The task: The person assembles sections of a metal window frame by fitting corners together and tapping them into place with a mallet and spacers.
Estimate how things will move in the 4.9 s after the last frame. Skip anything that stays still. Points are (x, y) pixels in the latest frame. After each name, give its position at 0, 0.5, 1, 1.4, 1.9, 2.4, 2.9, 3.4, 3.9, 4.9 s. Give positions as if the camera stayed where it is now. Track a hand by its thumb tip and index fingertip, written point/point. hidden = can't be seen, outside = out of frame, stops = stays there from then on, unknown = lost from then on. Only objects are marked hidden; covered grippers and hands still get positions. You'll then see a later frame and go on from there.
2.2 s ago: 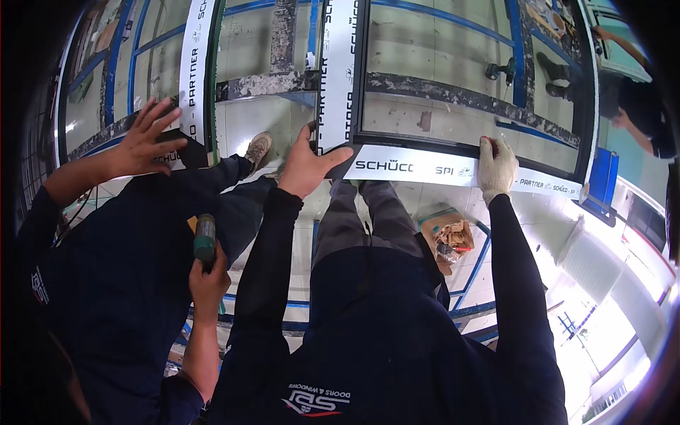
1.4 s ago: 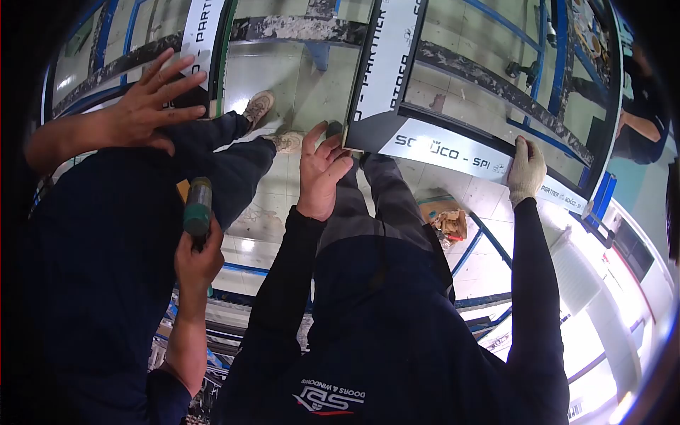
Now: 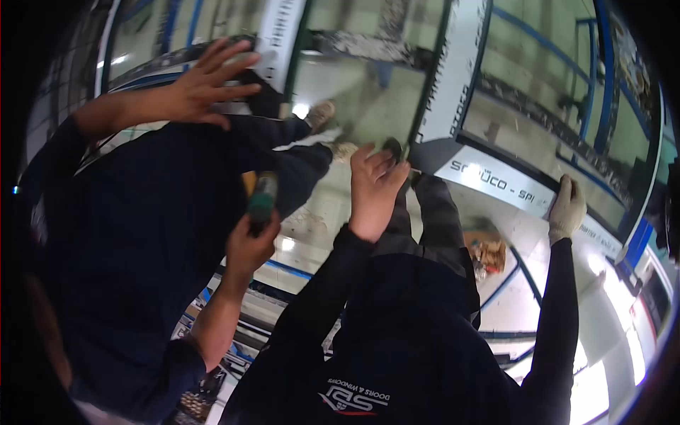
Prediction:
mallet with green and yellow head: (261, 206) (268, 197) (298, 212) (472, 378) (605, 178) (549, 170) (543, 135) (529, 156) (529, 158) (373, 91)
small wooden block: (250, 185) (286, 165) (351, 133) (434, 102) (351, 106) (388, 107) (413, 108) (400, 125) (399, 118) (409, 107)
left hand: (405, 174)/(379, 145) (291, 215)/(244, 174) (332, 234)/(312, 185) unknown
right hand: (567, 179)/(567, 178) (570, 179)/(570, 189) (559, 198)/(573, 190) (445, 332)/(465, 271) (597, 196)/(589, 195) (554, 185)/(555, 183) (538, 150)/(537, 142) (523, 173)/(526, 159) (524, 178)/(527, 165) (385, 83)/(383, 87)

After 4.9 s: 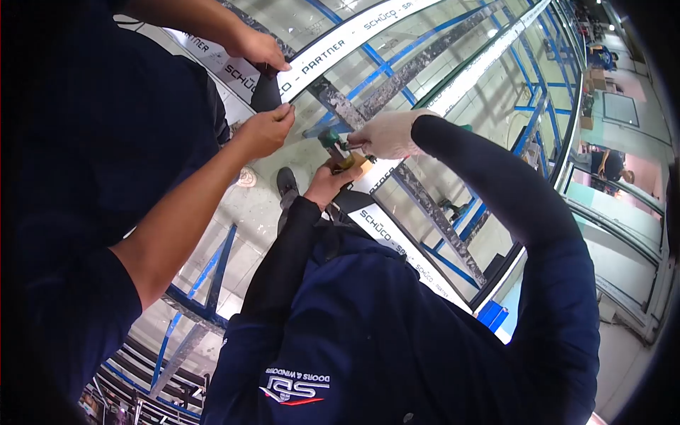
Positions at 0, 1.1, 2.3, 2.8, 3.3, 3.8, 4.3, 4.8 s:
mallet with green and yellow head: (356, 147) (414, 156) (442, 282) stops
small wooden block: (360, 166) (365, 221) (436, 269) (438, 274) (435, 271) (435, 270) (432, 271) (436, 276)
left hand: (360, 171)/(356, 162) (371, 202)/(377, 204) (361, 199)/(351, 182) (330, 196)/(323, 191) (334, 189)/(331, 183) (343, 200)/(337, 194) (362, 188)/(339, 161) (355, 191)/(342, 170)
right hand: (368, 147)/(358, 147) (406, 219)/(415, 188) (440, 272)/(440, 272) (442, 278)/(441, 275) (439, 273)/(439, 272) (439, 272)/(439, 271) (436, 273)/(436, 271) (440, 279)/(438, 276)

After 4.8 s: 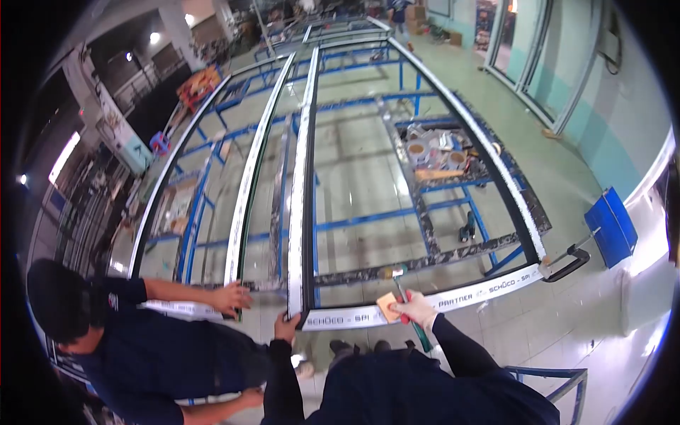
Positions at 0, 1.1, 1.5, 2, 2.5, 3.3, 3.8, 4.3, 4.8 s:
left hand: (299, 315)/(290, 312) (284, 327)/(291, 326) (287, 326)/(292, 326) (287, 326)/(290, 326) (298, 310)/(292, 310) (303, 311)/(290, 311) (303, 309)/(291, 313) (306, 315)/(294, 312) (300, 311)/(289, 313)

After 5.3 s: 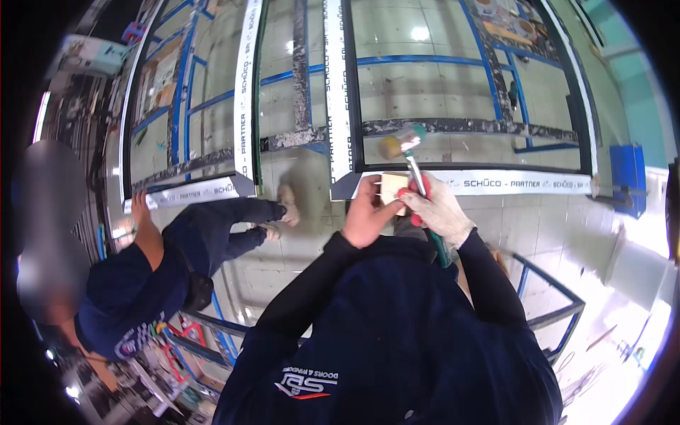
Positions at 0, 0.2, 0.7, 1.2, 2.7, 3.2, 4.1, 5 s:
mallet with green and yellow head: (421, 187) (394, 184) (410, 241) (361, 194) (413, 253) (404, 259) (401, 253) (405, 262)
small wooden block: (393, 191) (340, 173) (342, 170) (337, 177) (386, 253) (380, 260) (378, 256) (382, 263)
left hand: (398, 202)/(386, 179) (343, 181)/(336, 164) (338, 173)/(334, 162) (337, 175)/(334, 166) (343, 181)/(328, 159) (352, 177)/(349, 166) (341, 186)/(340, 177) (337, 150)/(352, 155)
right hand: (404, 195)/(413, 195) (386, 193)/(394, 194) (402, 239)/(412, 231) (359, 204)/(365, 181) (387, 254)/(411, 247) (380, 263)/(406, 255) (377, 257)/(403, 248) (380, 265)/(406, 257)

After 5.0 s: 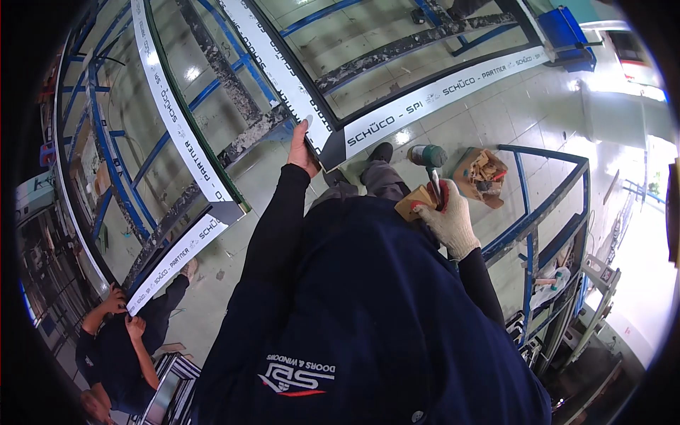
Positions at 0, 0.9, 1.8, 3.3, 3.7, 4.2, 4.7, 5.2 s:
mallet with green and yellow head: (437, 191) (432, 177) (441, 173) (549, 273) (548, 250) (542, 209) (442, 188) (370, 191)
small wooden block: (415, 204) (411, 195) (424, 186) (553, 265) hidden hidden hidden hidden
left hand: (304, 120)/(319, 119) (339, 153)/(326, 139) (312, 161)/(305, 143) (441, 178)/(427, 180) (397, 169)/(374, 181) (313, 159)/(321, 158) (327, 152)/(328, 159) (329, 151)/(329, 164)
right hand: (416, 207)/(434, 187) (419, 198)/(436, 177) (443, 200)/(457, 183) (558, 267)/(558, 264) (565, 262)/(561, 264) (548, 204)/(544, 203) (443, 193)/(442, 193) (363, 179)/(356, 184)

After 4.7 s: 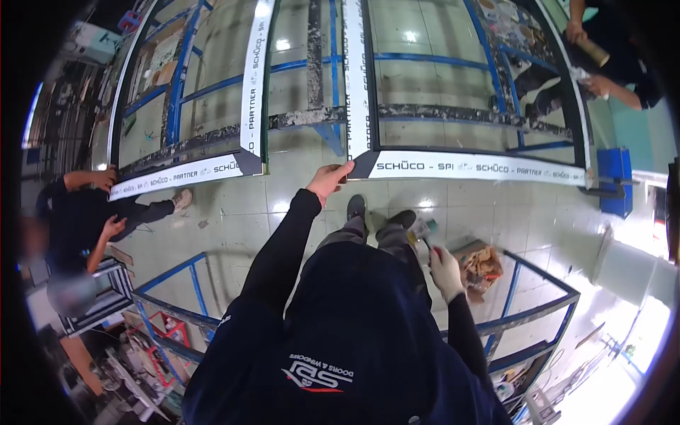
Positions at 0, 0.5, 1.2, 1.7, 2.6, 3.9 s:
mallet with green and yellow head: (433, 251) (370, 220) (369, 218) (430, 263) (485, 373) (499, 388)
left hand: (352, 163)/(349, 172) (354, 164)/(348, 176) (352, 164)/(347, 174) (326, 213)/(320, 209) (434, 224)/(428, 216) (515, 265)/(511, 257)
right hand: (431, 252)/(431, 252) (369, 204)/(362, 206) (369, 203)/(361, 207) (431, 263)/(424, 265) (501, 377)/(499, 377) (521, 379)/(514, 385)

